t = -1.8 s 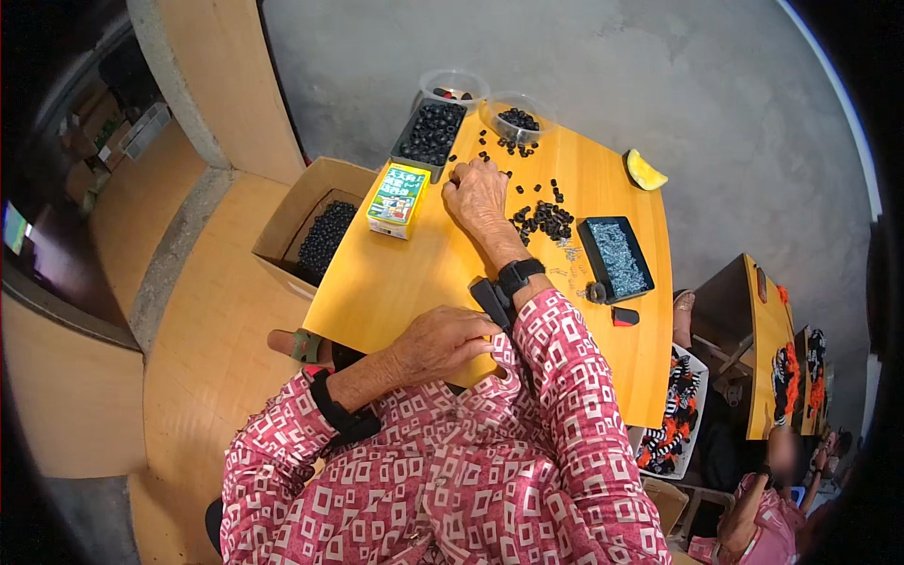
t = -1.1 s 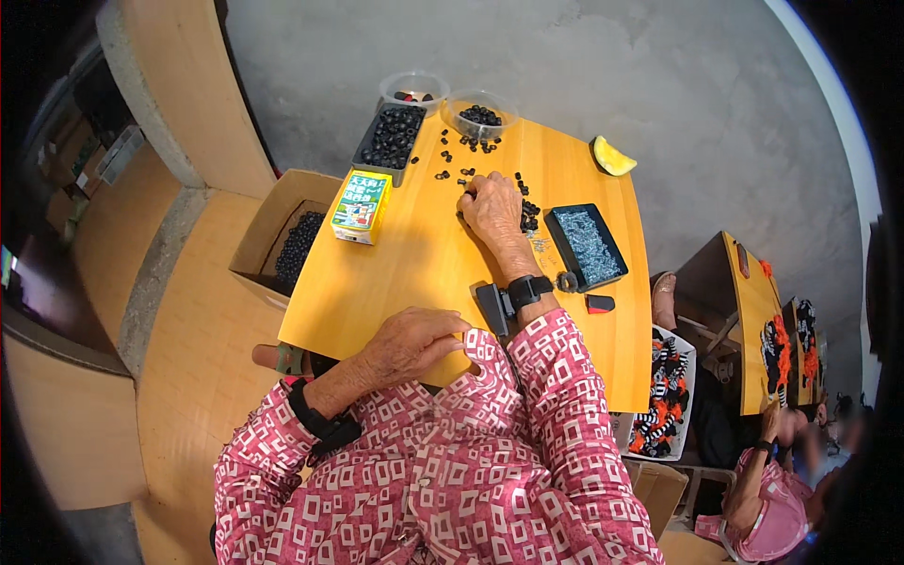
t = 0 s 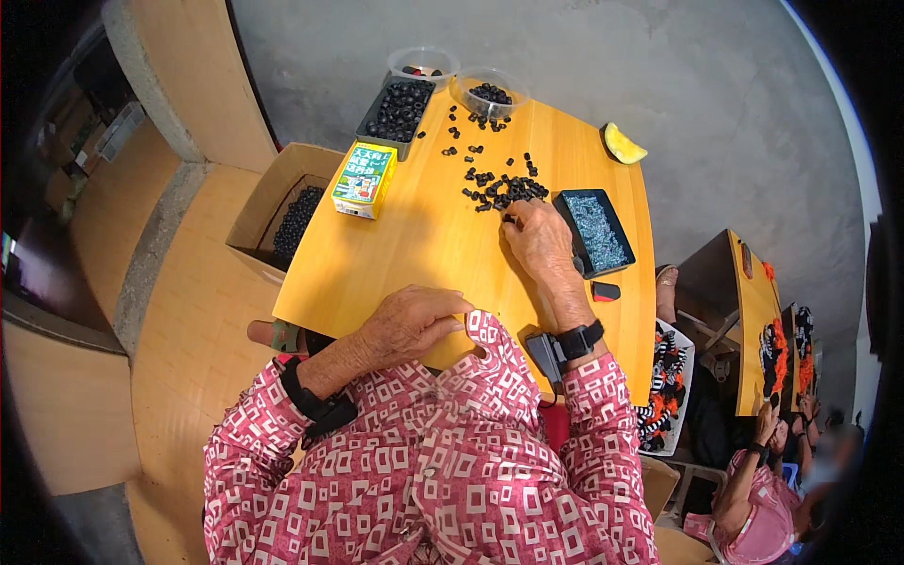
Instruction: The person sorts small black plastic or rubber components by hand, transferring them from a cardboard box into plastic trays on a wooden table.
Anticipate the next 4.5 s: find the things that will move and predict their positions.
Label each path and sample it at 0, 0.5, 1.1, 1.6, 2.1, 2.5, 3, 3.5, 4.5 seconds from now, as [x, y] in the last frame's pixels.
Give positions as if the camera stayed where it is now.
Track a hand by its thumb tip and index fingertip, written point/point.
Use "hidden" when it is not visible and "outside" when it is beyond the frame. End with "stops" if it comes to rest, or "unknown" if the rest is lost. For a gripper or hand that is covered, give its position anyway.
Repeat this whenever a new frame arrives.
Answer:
pile of small black plastic parts: [510, 191] [497, 190] [482, 185] [491, 187] [487, 184] [485, 183] [476, 179] [474, 179] [489, 183]
left hand: [458, 325]/[466, 310] [459, 325]/[465, 311] [459, 325]/[464, 311] [460, 325]/[467, 310] [459, 327]/[466, 311] [459, 325]/[466, 310] [459, 326]/[465, 311] [459, 326]/[465, 311] [431, 281]/[445, 275]
right hand: [511, 223]/[515, 212] [505, 200]/[525, 174] [477, 204]/[496, 169] [511, 220]/[519, 197] [509, 203]/[515, 187] [499, 206]/[505, 190] [476, 199]/[477, 187] [476, 179]/[481, 174] [448, 292]/[452, 277]

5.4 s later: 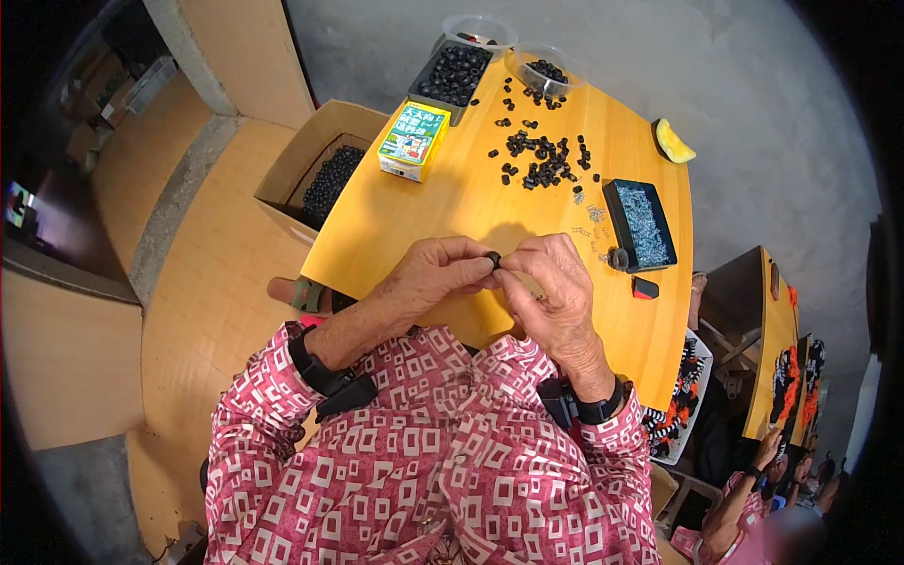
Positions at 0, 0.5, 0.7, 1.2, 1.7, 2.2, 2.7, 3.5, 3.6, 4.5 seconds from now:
right hand: [504, 278]/[509, 257] [502, 283]/[504, 255] [502, 282]/[505, 255] [504, 283]/[507, 259] [509, 273]/[517, 253] [504, 274]/[508, 253] [505, 278]/[506, 253] [502, 276]/[506, 255] [503, 276]/[508, 255] [571, 260]/[578, 239]

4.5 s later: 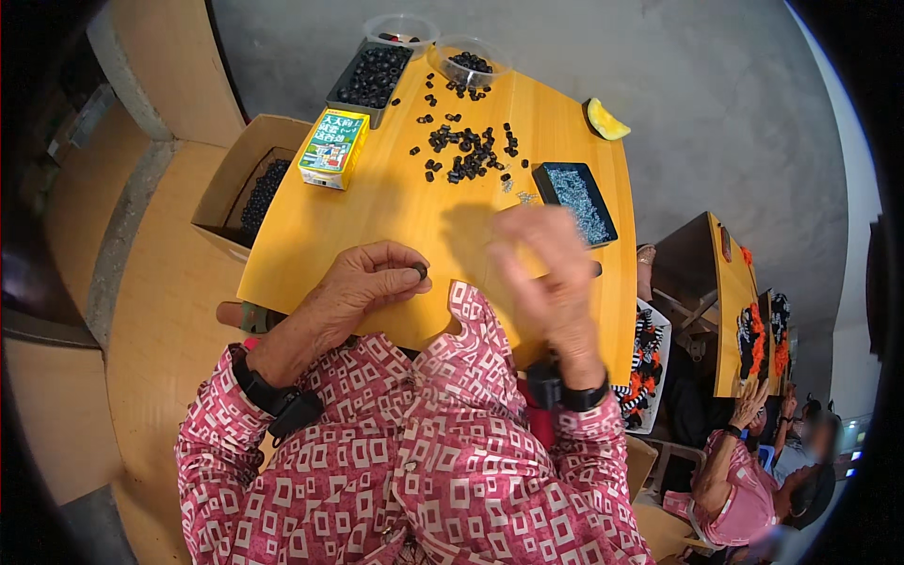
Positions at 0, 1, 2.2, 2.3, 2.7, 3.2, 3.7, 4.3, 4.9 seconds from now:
small metal spring: hidden hidden hidden hidden hidden hidden hidden [444, 266] [513, 227]
right hand: [500, 249]/[504, 227] [515, 205]/[515, 201] [542, 190]/[543, 184] [542, 187]/[542, 185] [549, 191]/[549, 184] [543, 215]/[548, 209] [534, 211]/[535, 202] [451, 276]/[448, 262] [519, 226]/[518, 216]

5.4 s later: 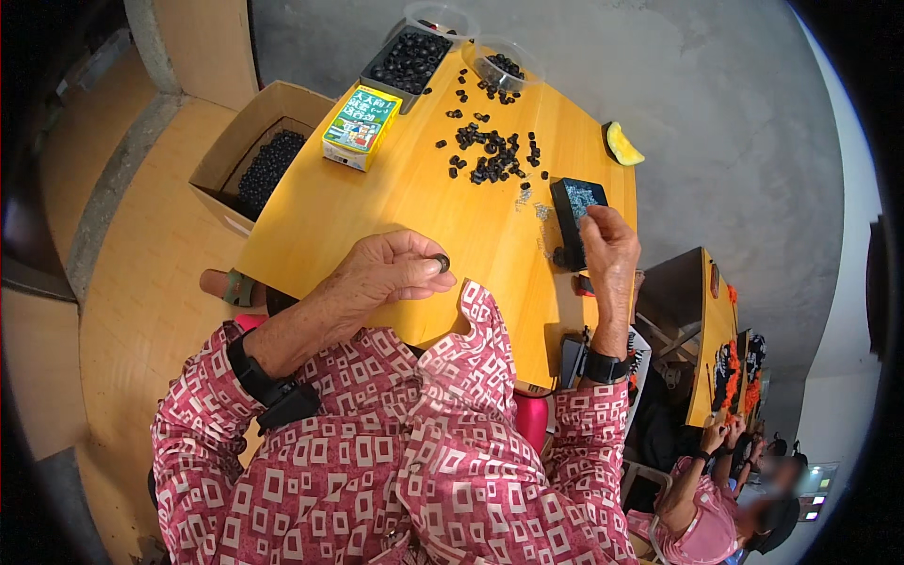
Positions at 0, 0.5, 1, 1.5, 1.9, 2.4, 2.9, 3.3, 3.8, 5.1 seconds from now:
round black plastic shell: [441, 263] [439, 263] [439, 259] [436, 253] [450, 259] [451, 260] [454, 268] [457, 268] [452, 274] [433, 231]
small metal spring: hidden hidden hidden [516, 162] [481, 256] [464, 269] [466, 274] [467, 277] hidden hidden
left hand: [436, 264]/[442, 260] [434, 265]/[439, 259] [433, 261]/[438, 257] [434, 255]/[439, 249] [442, 259]/[454, 254] [443, 265]/[454, 256] [445, 274]/[456, 262] [448, 271]/[458, 265] [445, 276]/[452, 270] [424, 235]/[431, 227]
right hand: [592, 217]/[590, 214] [613, 168]/[610, 164] [539, 172]/[534, 166] [529, 173]/[530, 167] [482, 263]/[489, 252] [471, 280]/[477, 266] [465, 284]/[475, 271] [468, 290]/[477, 271] [479, 278]/[491, 258] [460, 260]/[459, 230]

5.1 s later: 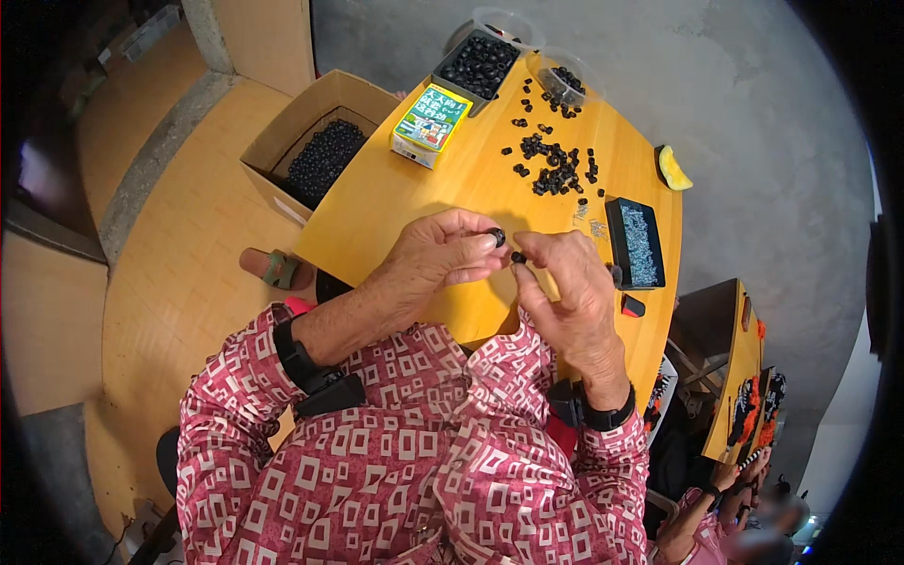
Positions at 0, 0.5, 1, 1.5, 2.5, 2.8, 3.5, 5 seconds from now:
round black plastic shell: [496, 237] [495, 247] [501, 249] [502, 247] [499, 250] [499, 249] [503, 254] [518, 285]
small black plastic plunger: [518, 257] [505, 263] [511, 267] [520, 265] [512, 269] [513, 270] [515, 272] [535, 285]
left hand: [487, 240]/[494, 233] [492, 254]/[495, 243] [497, 257]/[499, 245] [498, 256]/[502, 244] [499, 260]/[500, 247] [499, 263]/[497, 249] [501, 267]/[500, 252] [511, 293]/[521, 283]
right hand: [521, 269]/[525, 240] [506, 275]/[507, 243] [511, 276]/[521, 262] [521, 274]/[527, 261] [508, 279]/[519, 266] [506, 279]/[518, 265] [515, 284]/[524, 269] [536, 298]/[546, 278]

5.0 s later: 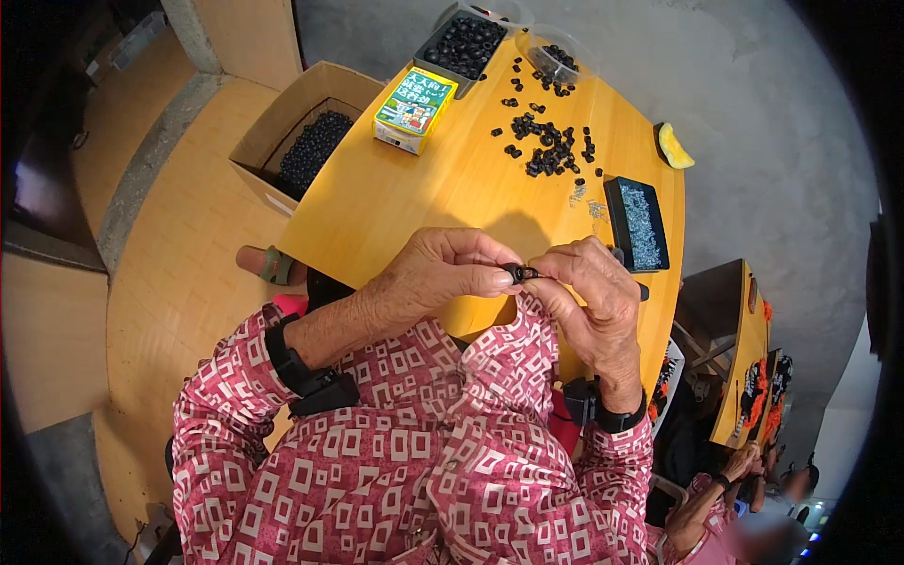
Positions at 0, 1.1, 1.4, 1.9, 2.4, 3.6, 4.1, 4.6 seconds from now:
round black plastic shell: [513, 273] [508, 276] [505, 273] [502, 294] [504, 271] [510, 254] [504, 265] [505, 270]
left hand: [505, 282]/[516, 271] [499, 282]/[508, 265] [497, 278]/[506, 264] [495, 300]/[504, 286] [497, 274]/[505, 259] [500, 252]/[507, 254] [497, 266]/[502, 271] [497, 273]/[500, 281]
right hand: [532, 287]/[541, 265] [524, 291]/[527, 273] [518, 292]/[523, 274] [517, 311]/[519, 298] [507, 286]/[516, 264] [500, 271]/[520, 240] [496, 274]/[518, 261] [497, 278]/[521, 282]

